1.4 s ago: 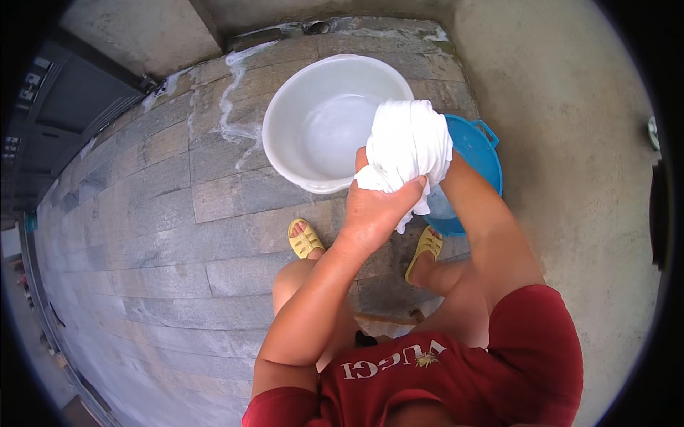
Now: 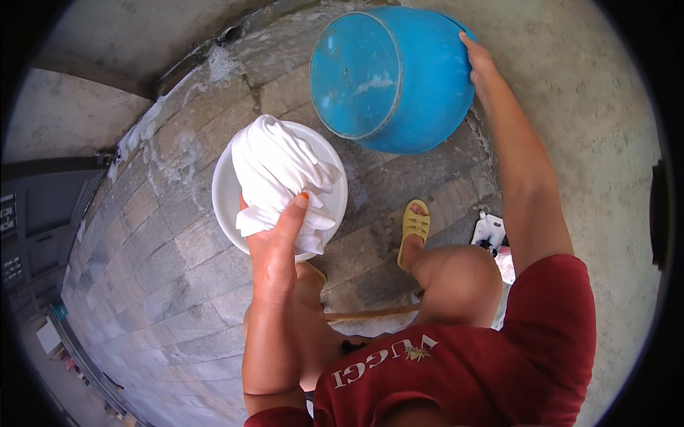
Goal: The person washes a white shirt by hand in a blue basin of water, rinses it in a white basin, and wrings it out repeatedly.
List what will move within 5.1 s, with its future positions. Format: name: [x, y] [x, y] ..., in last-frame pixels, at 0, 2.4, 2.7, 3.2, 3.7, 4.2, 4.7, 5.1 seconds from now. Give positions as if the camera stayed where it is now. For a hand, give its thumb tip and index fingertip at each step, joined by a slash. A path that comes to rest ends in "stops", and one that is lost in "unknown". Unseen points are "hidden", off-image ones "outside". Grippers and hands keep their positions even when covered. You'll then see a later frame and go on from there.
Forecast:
white shirt: [280, 176] [287, 170] [294, 167] [270, 173] [275, 160] [344, 171] [374, 239] [589, 146]
blue plastic basin: [390, 79] [451, 159] [451, 159] [420, 136] [411, 127] [428, 133] stops
left hand: [300, 198]/[267, 176] [303, 182]/[300, 171] [307, 179]/[305, 170] [283, 180]/[286, 171] [293, 171]/[295, 161] [362, 204]/[336, 161] [167, 266]/[193, 225] [119, 267]/[142, 260]

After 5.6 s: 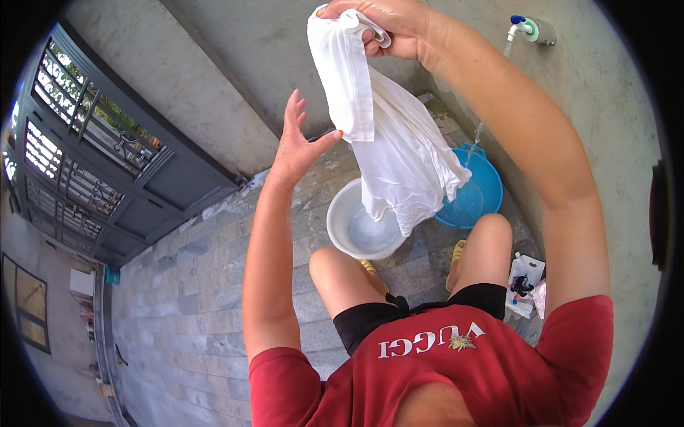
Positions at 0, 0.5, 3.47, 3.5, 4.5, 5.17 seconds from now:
white shirt: [390, 139] [347, 116] [372, 95] [371, 95] [346, 98] [353, 70]
left hand: [335, 126]/[300, 98] [266, 32]/[275, 38] [173, 65]/[175, 78] [172, 64]/[176, 77] [158, 23]/[173, 36] [131, 6]/[148, 12]
right hand: [320, 15]/[327, 27] outside/[437, 6] outside outside unknown

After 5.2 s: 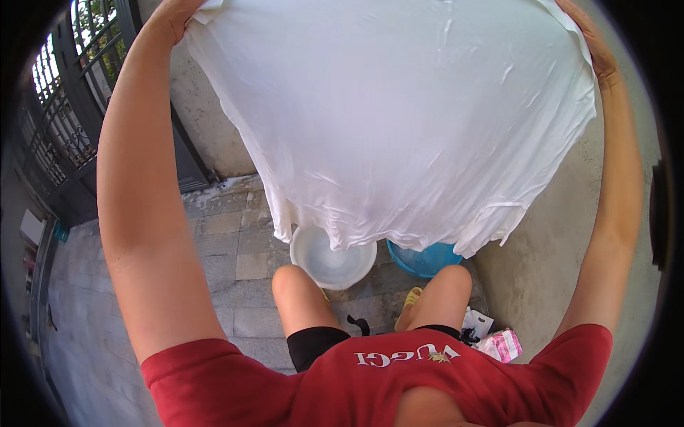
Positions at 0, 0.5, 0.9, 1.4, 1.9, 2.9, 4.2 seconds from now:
white shirt: [395, 120] [399, 121] [404, 120] [323, 166] [358, 183] [383, 162] [393, 135]
left hand: outside outside outside outside outside/[383, 4] [345, 121]/[343, 126] [276, 16]/[276, 24]

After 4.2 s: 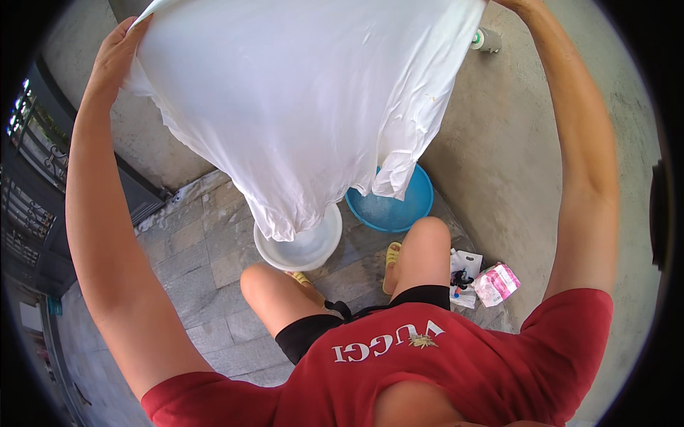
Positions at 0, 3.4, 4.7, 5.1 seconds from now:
white shirt: [305, 96] [336, 81] [382, 185] [363, 191]
left hand: [147, 16]/[154, 23] [330, 30]/[332, 25] [360, 189]/[365, 197] [358, 184]/[366, 186]
right hand: outside [403, 83]/[408, 66] [376, 197]/[377, 190] [360, 191]/[364, 188]

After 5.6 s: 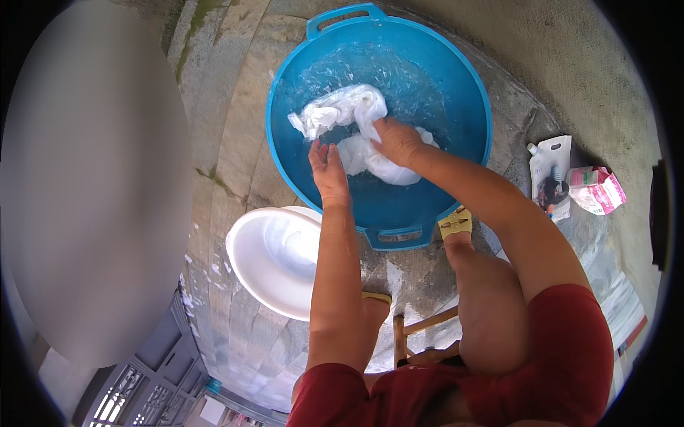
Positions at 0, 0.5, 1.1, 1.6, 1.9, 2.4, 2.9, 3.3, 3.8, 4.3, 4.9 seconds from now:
white shirt: [363, 126] [373, 156] [387, 156] [382, 117] [368, 152] [350, 155] [373, 122] [369, 119] [356, 174] [369, 108] [389, 127]
left hand: [331, 145]/[316, 141] [322, 135]/[352, 124] [341, 139]/[352, 131] [348, 149]/[335, 150] [321, 140]/[344, 124] [307, 157]/[317, 144] [460, 190]/[451, 162] [366, 162]/[358, 154] [333, 144]/[356, 133] [325, 139]/[318, 136] [354, 155]/[346, 155]
right hand: [380, 134]/[382, 115] [348, 203]/[333, 190] [379, 99]/[382, 90] [391, 105]/[396, 89] [350, 203]/[338, 181] [381, 107]/[378, 94] [372, 110]/[365, 89] [418, 110]/[411, 100] [353, 229]/[341, 207] [400, 93]/[408, 87] [405, 117]/[405, 104]

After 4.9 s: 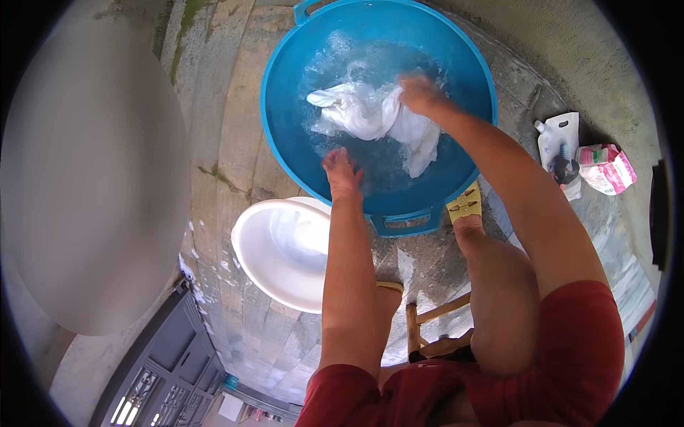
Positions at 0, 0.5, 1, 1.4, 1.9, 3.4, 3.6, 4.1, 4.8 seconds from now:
white shirt: [376, 115] [366, 159] [345, 101] [368, 121] [354, 155] [361, 144] [355, 100] [347, 106] [356, 147]
left hand: [343, 149]/[336, 150] [322, 148]/[336, 128] [297, 150]/[287, 146] [340, 142]/[341, 141] [324, 143]/[343, 126] [325, 138]/[328, 128] [293, 142]/[292, 135] [336, 137]/[339, 132] [313, 144]/[324, 136]
right hand: [391, 103]/[389, 90] [336, 215]/[328, 191] [382, 85]/[388, 79] [378, 103]/[375, 88] [337, 189]/[330, 167] [347, 100]/[352, 96] [380, 64]/[389, 66] [379, 117]/[373, 102] [356, 102]/[362, 99]

